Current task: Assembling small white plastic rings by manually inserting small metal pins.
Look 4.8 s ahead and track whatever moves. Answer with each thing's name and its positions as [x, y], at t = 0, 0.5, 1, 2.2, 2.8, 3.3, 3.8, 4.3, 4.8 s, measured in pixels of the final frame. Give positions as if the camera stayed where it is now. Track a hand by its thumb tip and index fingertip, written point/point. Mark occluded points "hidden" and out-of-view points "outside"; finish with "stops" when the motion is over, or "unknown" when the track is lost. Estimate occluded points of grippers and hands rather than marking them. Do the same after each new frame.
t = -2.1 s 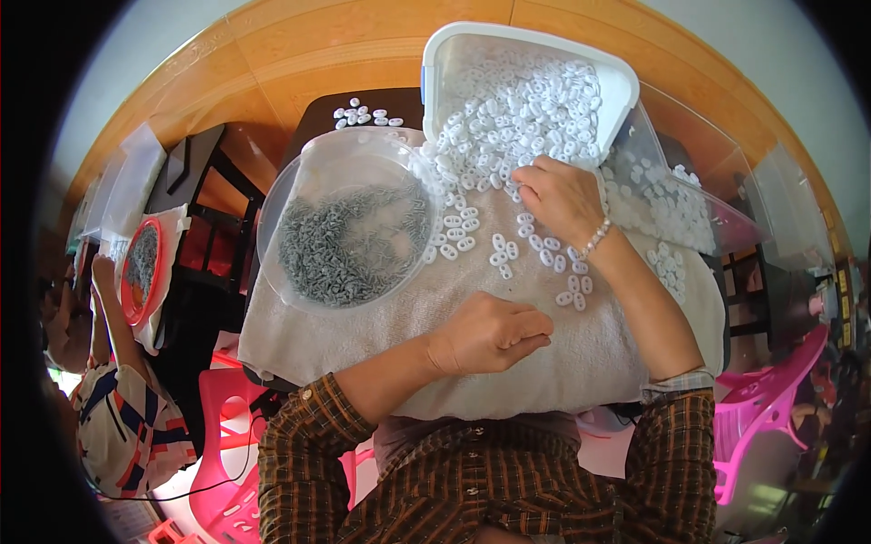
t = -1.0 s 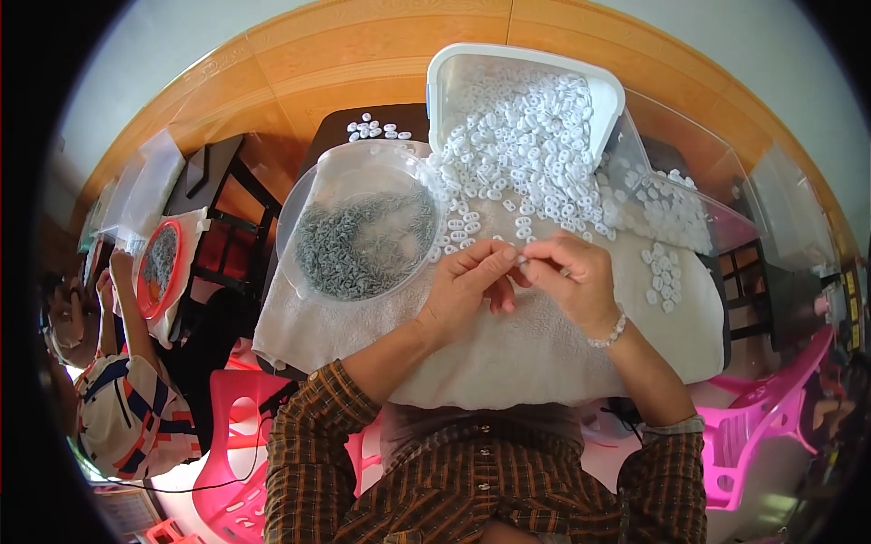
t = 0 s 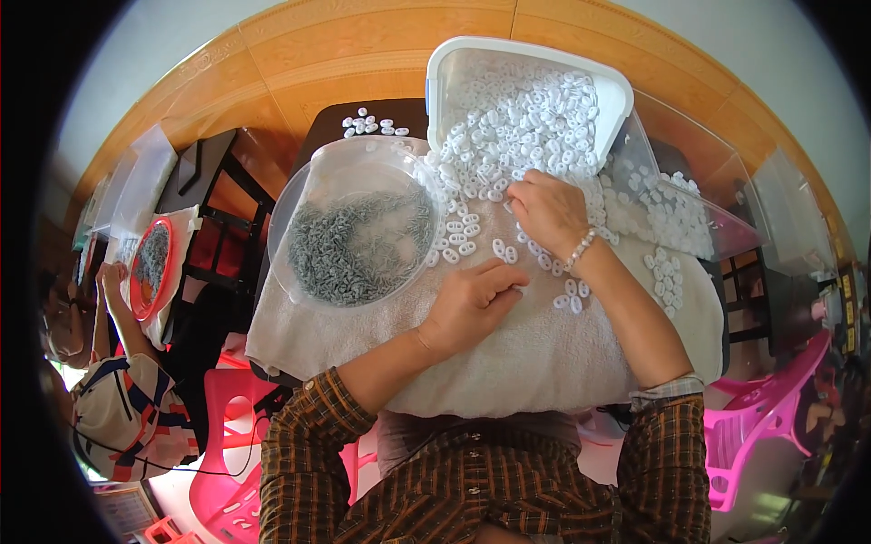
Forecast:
white oval plastic ring: [520, 270] [523, 271] [525, 271] [521, 289] [533, 282] [528, 287] [563, 247] [555, 246] [549, 256]
left hand: [515, 296]/[521, 284] [508, 262]/[514, 269] [513, 275]/[522, 278] [511, 280]/[513, 273] [519, 291]/[526, 286] [520, 294]/[525, 296] [493, 280]/[495, 280] [486, 278]/[491, 273] [385, 256]/[389, 251]
right hand: [518, 199]/[519, 200] [534, 252]/[534, 245] [541, 276]/[540, 265] [547, 288]/[545, 285] [545, 284]/[547, 282] [542, 290]/[546, 288] [571, 248]/[573, 252] [564, 246]/[568, 249] [559, 254]/[564, 257]

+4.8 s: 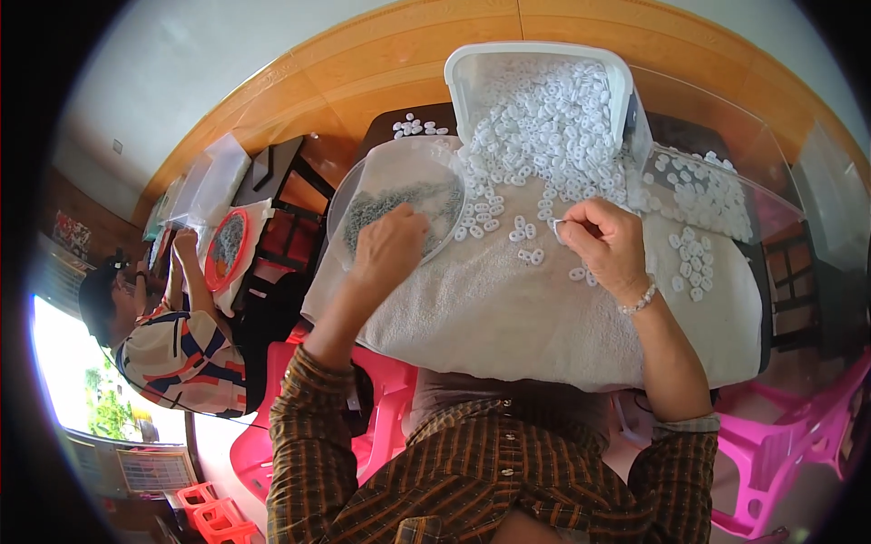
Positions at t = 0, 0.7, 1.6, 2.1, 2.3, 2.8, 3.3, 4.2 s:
white oval plastic ring: [558, 227] [550, 230] [553, 236] [548, 242] [549, 242] [548, 241] [548, 239] [557, 236]
left hand: [422, 231]/[426, 228] [395, 219]/[390, 218] [530, 220]/[539, 232] [529, 227]/[540, 236] [531, 227]/[542, 237] [533, 229]/[544, 238] [533, 237]/[544, 243] [538, 244]/[548, 237]
right hand: [567, 225]/[573, 228] [559, 228]/[566, 230] [560, 240]/[568, 240] [554, 244]/[565, 244] [555, 243]/[564, 242] [554, 241]/[560, 241] [554, 240]/[561, 242] [565, 235]/[568, 238]

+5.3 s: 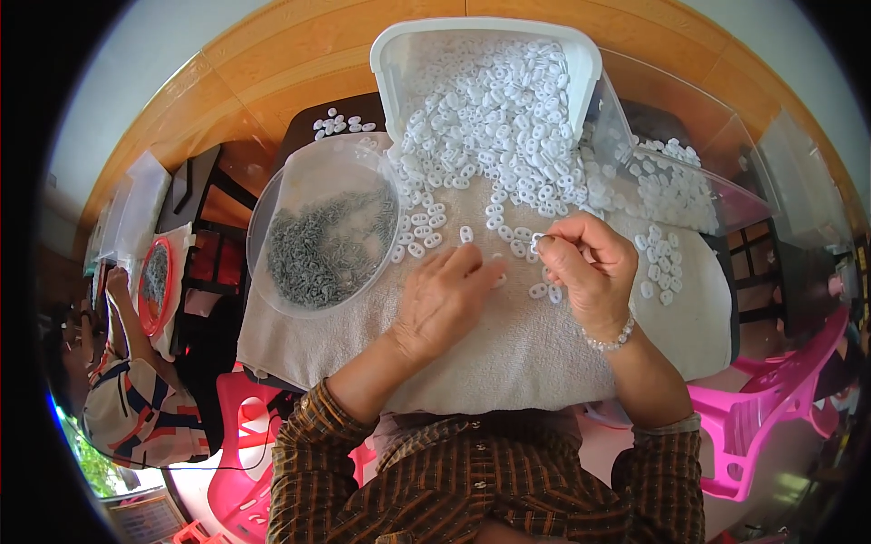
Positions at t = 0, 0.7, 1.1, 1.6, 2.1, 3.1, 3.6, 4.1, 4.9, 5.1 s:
white oval plastic ring: [536, 242] [533, 258] [526, 261] [518, 266] [528, 263] [535, 262] [527, 270] stops
white oval plastic ring: [499, 279] [494, 256] [497, 257] [497, 270] stops
left hand: [482, 278]/[493, 266] [483, 257]/[489, 243] [482, 257]/[499, 241] [492, 278]/[495, 260] [488, 267]/[501, 251] [487, 259]/[512, 258] [488, 261]/[514, 261] stops
right hand: [546, 241]/[547, 244] [542, 258]/[541, 259] [533, 259]/[528, 258] [528, 261]/[521, 258] [538, 258]/[533, 257] [545, 258]/[543, 257] [539, 269]/[542, 266] stops

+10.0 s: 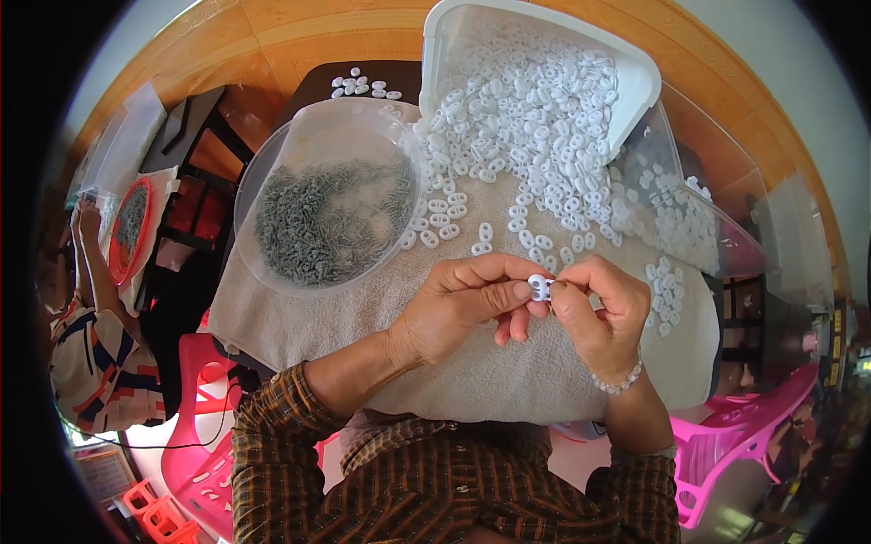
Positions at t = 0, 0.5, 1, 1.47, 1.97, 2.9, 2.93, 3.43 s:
white oval plastic ring: [546, 288] [550, 278] [543, 275] [544, 278] [541, 277] [540, 286] [540, 287] [527, 301]
white oval plastic ring: [538, 287] [537, 280] [533, 276] [537, 274] [535, 273] [535, 282] [535, 283] [523, 298]
left hand: [521, 285]/[545, 278] [522, 283]/[543, 275] [521, 277]/[541, 272] [516, 276]/[537, 272] [518, 280]/[536, 255] [520, 292]/[532, 275] [519, 293]/[531, 276] [510, 298]/[526, 288]
right hand: [561, 284]/[565, 291] [553, 286]/[567, 275] [540, 287]/[555, 265] [546, 284]/[554, 265] [549, 284]/[552, 262] [546, 292]/[554, 268] [546, 292]/[554, 269] [525, 305]/[540, 282]

